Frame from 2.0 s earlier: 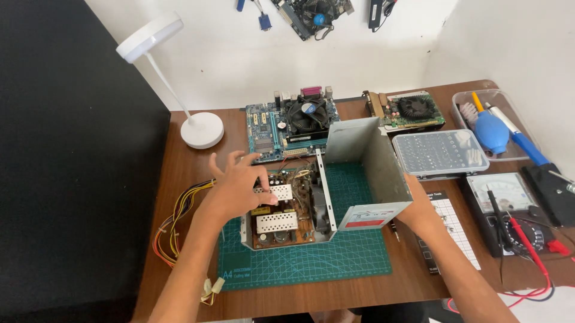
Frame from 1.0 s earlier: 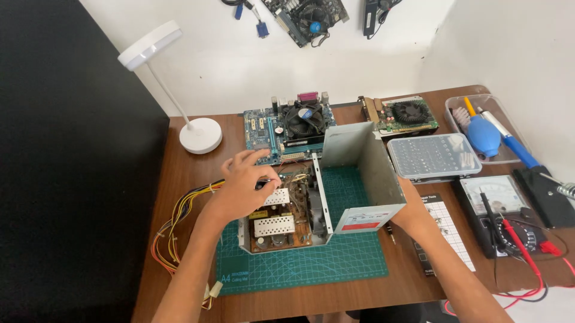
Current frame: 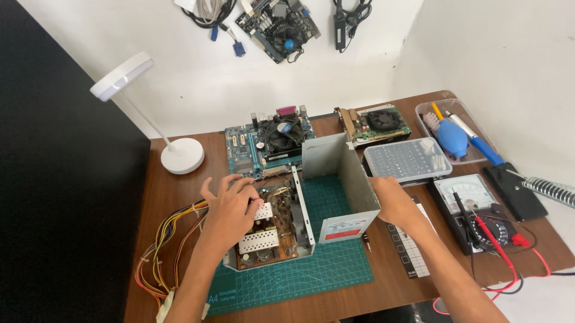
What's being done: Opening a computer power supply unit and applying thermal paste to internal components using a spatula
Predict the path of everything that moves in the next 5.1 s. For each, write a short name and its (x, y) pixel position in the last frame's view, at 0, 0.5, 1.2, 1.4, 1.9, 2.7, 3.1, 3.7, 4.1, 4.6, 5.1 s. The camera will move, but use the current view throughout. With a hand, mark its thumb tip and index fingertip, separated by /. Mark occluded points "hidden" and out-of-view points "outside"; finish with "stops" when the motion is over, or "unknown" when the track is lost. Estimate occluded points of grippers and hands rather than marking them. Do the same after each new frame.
left hand: (260, 200)/(255, 205) (259, 199)/(254, 203) (266, 202)/(260, 204) (265, 203)/(259, 200) (267, 203)/(254, 213) (376, 250)/(363, 241) (430, 256)/(417, 225) (464, 190)/(434, 163) (451, 138)/(439, 127) (422, 145)/(420, 130) (423, 151)/(428, 135)
right hand: (365, 204)/(365, 203) (373, 190)/(362, 181) (379, 211)/(376, 217) (373, 216)/(369, 220) (373, 219)/(366, 224) (369, 220)/(362, 217) (373, 218)/(368, 215) (441, 181)/(434, 182) (426, 140)/(420, 133) (427, 127)/(423, 131) (431, 123)/(428, 124)

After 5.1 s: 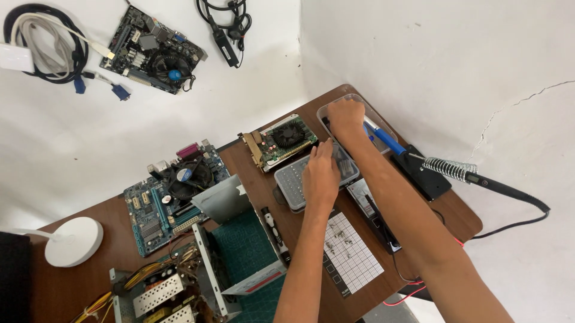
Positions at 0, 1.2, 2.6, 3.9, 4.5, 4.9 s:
pink cleaning brush: hidden (330, 126) (313, 114) (164, 251) (189, 256) (193, 247)
left hand: (329, 160)/(330, 141) (330, 160)/(332, 141) (346, 248)/(346, 238) (104, 252)/(115, 282) (117, 252)/(132, 270) (121, 253)/(136, 264)
right hand: (339, 120)/(338, 121) (334, 133)/(339, 122) (299, 87)/(304, 91) (164, 253)/(159, 240) (182, 246)/(187, 244) (181, 222)/(200, 230)

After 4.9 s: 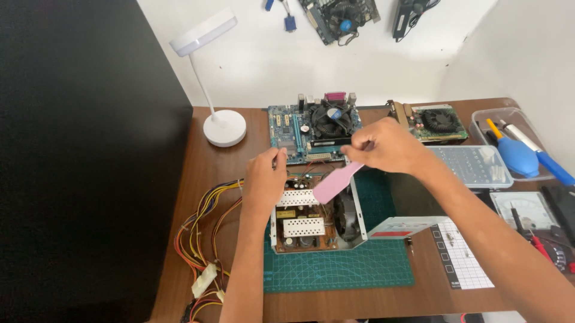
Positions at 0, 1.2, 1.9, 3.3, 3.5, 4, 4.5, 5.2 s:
pink cleaning brush: (343, 176) (350, 166) (353, 156) (346, 169) (345, 153) (353, 153) (351, 153) (340, 168)
left hand: (284, 153)/(284, 169) (282, 154)/(286, 170) (289, 155)/(291, 162) stops
right hand: (347, 150)/(360, 163) (356, 128)/(376, 145) (354, 122)/(381, 142) (345, 134)/(372, 147) (348, 127)/(366, 143) (354, 123)/(373, 141) (356, 116)/(377, 137) (338, 151)/(357, 151)

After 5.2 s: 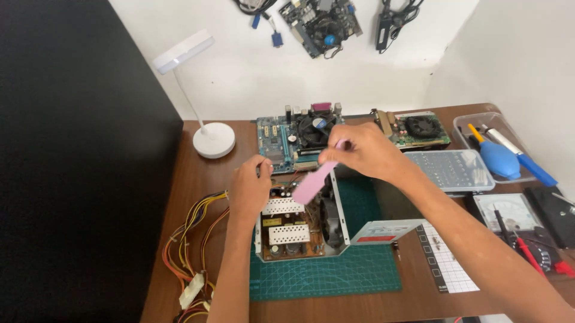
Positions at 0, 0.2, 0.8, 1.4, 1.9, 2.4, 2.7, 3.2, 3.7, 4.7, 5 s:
pink cleaning brush: (321, 174) (318, 187) (317, 189) (308, 188) (313, 190) (320, 192) (321, 191) (307, 189) (301, 193) (303, 199) (308, 190)
right hand: (318, 158)/(337, 157) (316, 184)/(324, 175) (319, 181)/(314, 173) (318, 182)/(322, 181) (322, 185)/(331, 191) (327, 186)/(333, 190) (330, 184)/(333, 188) (316, 186)/(312, 187) (312, 190)/(300, 188) (312, 194)/(305, 193) (318, 182)/(307, 187)

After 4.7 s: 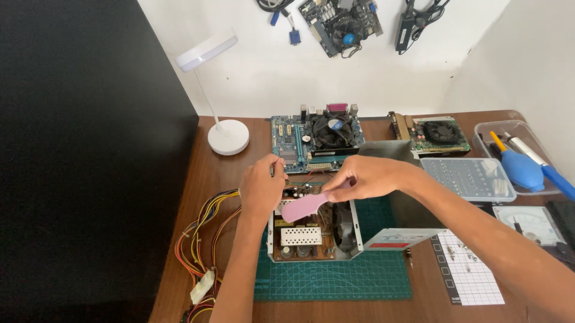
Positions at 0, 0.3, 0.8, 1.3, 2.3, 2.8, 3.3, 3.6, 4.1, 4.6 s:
pink cleaning brush: (317, 201) (322, 192) (325, 188) (333, 190) (329, 188) (323, 186) (322, 192) stops
right hand: (326, 197)/(319, 194) (333, 185)/(321, 189) (335, 178)/(330, 186) (337, 171)/(357, 180) (333, 169)/(356, 180) (325, 187)/(321, 185) (333, 188)/(320, 185) (331, 189)/(317, 186) stops

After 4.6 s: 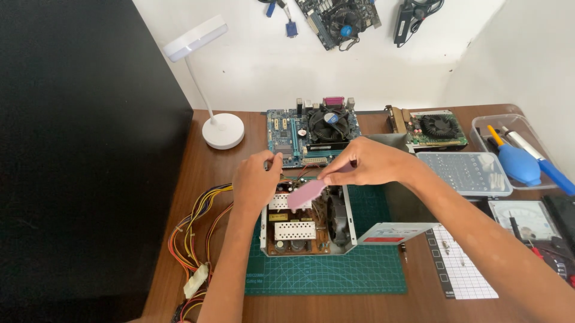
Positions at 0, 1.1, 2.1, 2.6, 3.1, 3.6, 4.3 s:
right hand: (323, 180)/(316, 179) (334, 163)/(355, 166) (331, 162)/(350, 166) (325, 193)/(311, 188) (321, 182)/(308, 177) (320, 184)/(306, 179) (327, 183)/(313, 181)

